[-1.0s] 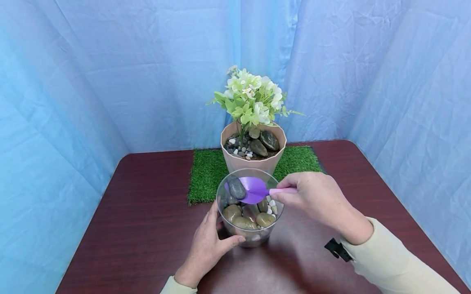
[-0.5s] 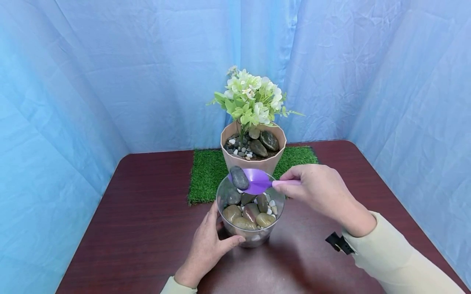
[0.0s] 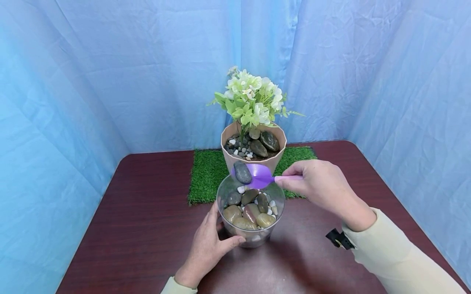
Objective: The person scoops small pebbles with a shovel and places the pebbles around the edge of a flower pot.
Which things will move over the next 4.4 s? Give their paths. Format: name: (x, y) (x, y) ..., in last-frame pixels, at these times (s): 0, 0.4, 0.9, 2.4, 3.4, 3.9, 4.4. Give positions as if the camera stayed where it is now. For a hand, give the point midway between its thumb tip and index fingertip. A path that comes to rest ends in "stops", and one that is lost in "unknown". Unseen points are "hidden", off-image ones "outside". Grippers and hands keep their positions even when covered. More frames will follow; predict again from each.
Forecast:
small purple shovel: (264, 177) (266, 173) (268, 170) (273, 154) (275, 149) stops
dark gray pebble: (242, 172) (244, 168) (247, 164) (253, 149) (255, 145) stops
right hand: (280, 182) (282, 178) (283, 174) (285, 158) (287, 151) stops

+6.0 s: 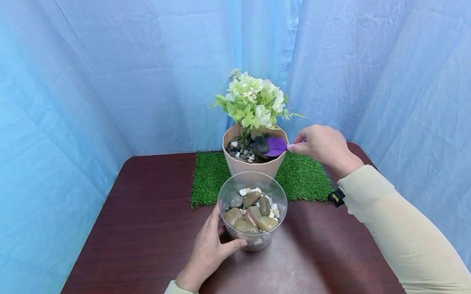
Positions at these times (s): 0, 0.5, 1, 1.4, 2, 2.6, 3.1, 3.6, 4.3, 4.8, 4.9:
small purple shovel: (279, 147) (279, 147) (279, 147) (278, 147) (277, 147) (276, 145) (276, 146) (275, 152) (267, 172) (263, 190) (263, 192)
dark gray pebble: (261, 145) (260, 145) (260, 146) (259, 147) (257, 149) (256, 154) stops
right hand: (291, 148) (291, 148) (291, 149) (291, 149) (290, 148) (290, 146) (291, 147) (293, 155) (288, 177) (282, 190) (281, 191)

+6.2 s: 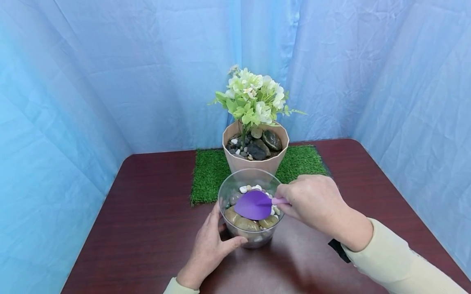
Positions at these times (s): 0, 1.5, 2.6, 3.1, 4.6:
small purple shovel: (261, 203) (265, 205) (264, 215) (263, 215) (261, 211)
tan oval pebble: (247, 224) (247, 224) (246, 224) (245, 224) (238, 216)
right hand: (277, 200) (285, 201) (284, 208) (281, 209) (277, 207)

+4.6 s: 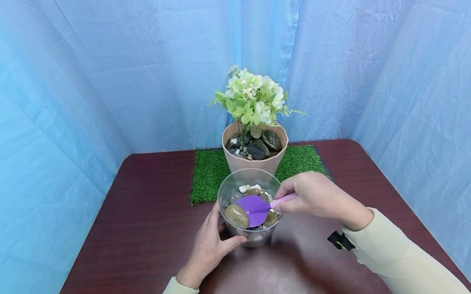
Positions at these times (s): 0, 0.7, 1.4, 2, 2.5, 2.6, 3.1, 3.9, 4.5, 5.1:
small purple shovel: (260, 210) (259, 206) (260, 199) (266, 186) (268, 176) (269, 174) (270, 162) (272, 148) (270, 146) (267, 147)
tan oval pebble: (237, 216) (234, 212) (235, 203) (241, 187) (244, 176) (244, 173) (246, 159) (249, 144) stops
right hand: (276, 207) (276, 205) (278, 198) (284, 186) (286, 178) (287, 176) (288, 163) (287, 151) (284, 148) (281, 149)

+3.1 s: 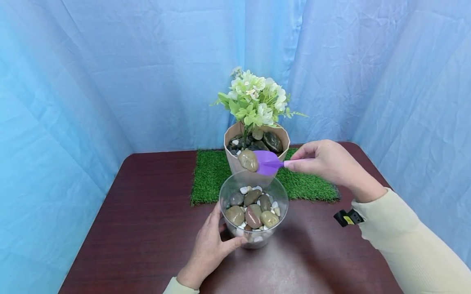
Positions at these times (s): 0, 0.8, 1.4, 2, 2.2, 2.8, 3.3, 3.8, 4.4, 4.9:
small purple shovel: (272, 163) (274, 150) (272, 148) (269, 149) (268, 150) (266, 151) (264, 152) (264, 152) (266, 150) (267, 146)
tan oval pebble: (248, 160) (251, 145) (250, 144) (248, 146) (248, 147) (246, 149) (242, 152) stops
right hand: (290, 165) (289, 152) (286, 149) (283, 151) (282, 151) (280, 152) (278, 153) (278, 153) (280, 151) (281, 148)

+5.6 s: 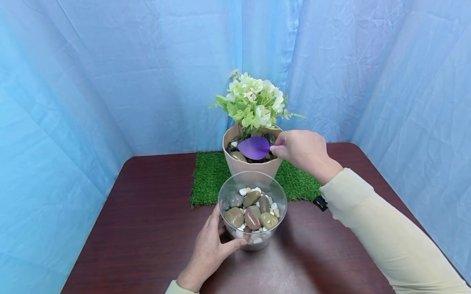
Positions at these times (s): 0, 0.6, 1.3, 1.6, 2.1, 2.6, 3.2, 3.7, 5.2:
small purple shovel: (261, 148) (267, 146) (269, 150) (271, 155) (272, 169) (274, 179) (272, 182) (271, 183) (265, 186)
right hand: (274, 149) (282, 148) (286, 154) (290, 160) (294, 173) (299, 178) (304, 179) (298, 179) (283, 181)

